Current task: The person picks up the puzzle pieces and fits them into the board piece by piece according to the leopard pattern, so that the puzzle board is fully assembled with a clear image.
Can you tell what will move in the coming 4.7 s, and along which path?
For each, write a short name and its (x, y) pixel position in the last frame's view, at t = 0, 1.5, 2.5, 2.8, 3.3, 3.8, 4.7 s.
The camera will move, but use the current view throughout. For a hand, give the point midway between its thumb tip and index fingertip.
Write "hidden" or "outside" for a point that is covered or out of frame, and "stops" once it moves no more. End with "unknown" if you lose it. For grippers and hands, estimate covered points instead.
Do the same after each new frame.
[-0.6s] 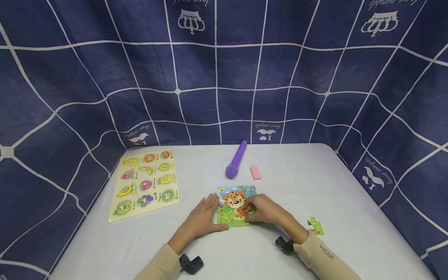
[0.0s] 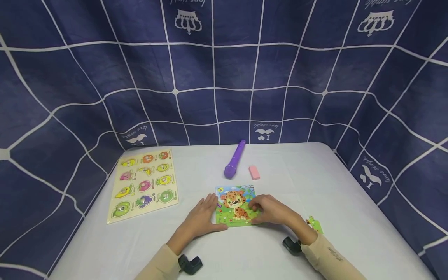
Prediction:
green jigsaw puzzle piece: (315, 225) (314, 224) (314, 226) (313, 223) (309, 219) (304, 214) (263, 213)
right hand: (249, 219) (314, 230) (316, 232) (315, 229) (309, 223) (303, 219) (262, 217)

